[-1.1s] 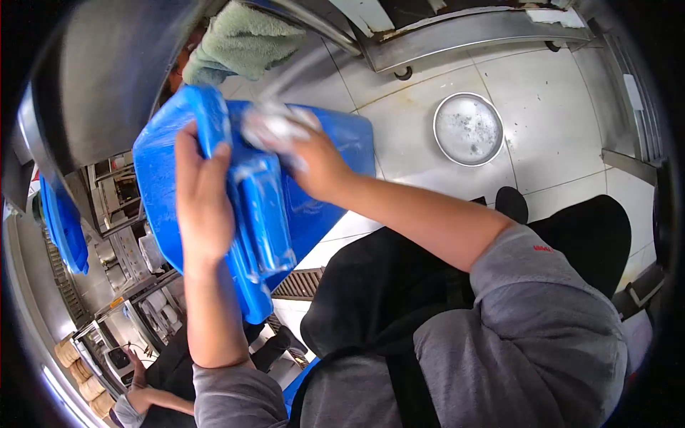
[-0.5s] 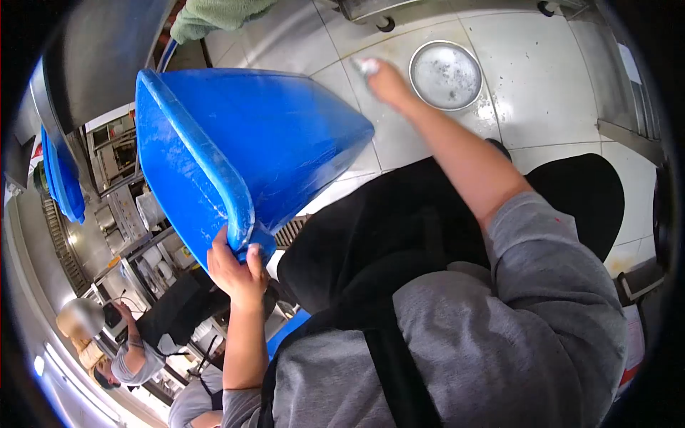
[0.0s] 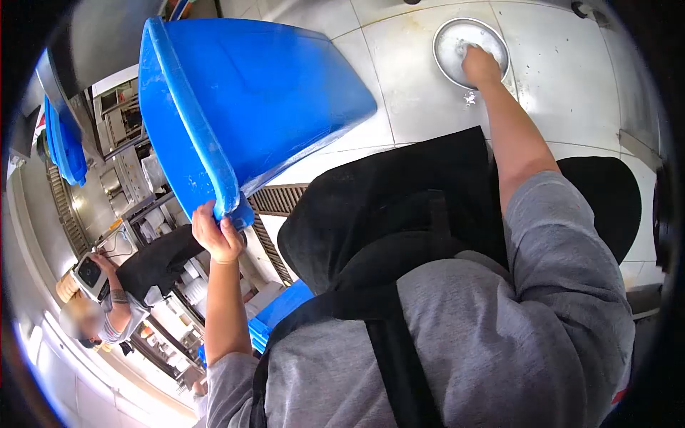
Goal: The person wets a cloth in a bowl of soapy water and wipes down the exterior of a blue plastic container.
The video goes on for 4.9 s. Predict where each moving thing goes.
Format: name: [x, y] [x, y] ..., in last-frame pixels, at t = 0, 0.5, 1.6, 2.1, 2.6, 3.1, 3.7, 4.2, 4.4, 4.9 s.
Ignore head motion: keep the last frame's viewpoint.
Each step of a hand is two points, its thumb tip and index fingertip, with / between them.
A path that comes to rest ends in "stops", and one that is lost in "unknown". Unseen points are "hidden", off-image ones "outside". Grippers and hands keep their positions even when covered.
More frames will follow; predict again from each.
large blue plastic bin: [244, 112] [238, 112] [165, 178] [158, 184] [166, 173] [178, 192] [180, 187] [184, 188] [181, 192] [182, 181]
soapy white cloth: [469, 50] [385, 19] [232, 168] [229, 164] [163, 51] [163, 55] [151, 44] [199, 143] [152, 47] [223, 178]
left hand: [226, 212]/[216, 197] [155, 104]/[180, 90] [191, 196]/[202, 186] [228, 193]/[214, 180] [230, 181]/[216, 190] [241, 239]/[229, 240] [243, 235]/[232, 240] [243, 234]/[231, 239] [240, 234]/[229, 238] [249, 233]/[229, 225]
right hand: [471, 55]/[469, 51] [390, 26]/[378, 14] [249, 194]/[245, 193] [238, 170]/[219, 172] [166, 55]/[159, 57] [163, 59]/[159, 59] [152, 48]/[152, 50] [188, 146]/[200, 136] [153, 51]/[154, 52] [228, 182]/[210, 184]

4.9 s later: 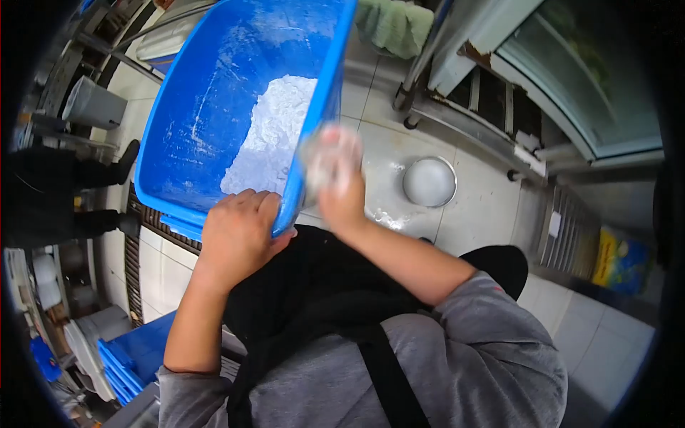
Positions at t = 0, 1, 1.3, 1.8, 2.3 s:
large blue plastic bin: [252, 118] [289, 93] [288, 84] [265, 93] [211, 167]
soapy white cloth: [327, 158] [346, 62] [339, 92] [331, 147] [316, 192]
left hand: [286, 228]/[274, 207] [279, 233]/[280, 194] [282, 227]/[281, 194] [290, 224]/[279, 202] [181, 189]/[230, 204]
right hand: [313, 164]/[314, 152] [349, 34]/[342, 43] [345, 46]/[340, 58] [320, 123]/[320, 113] [306, 203]/[294, 203]

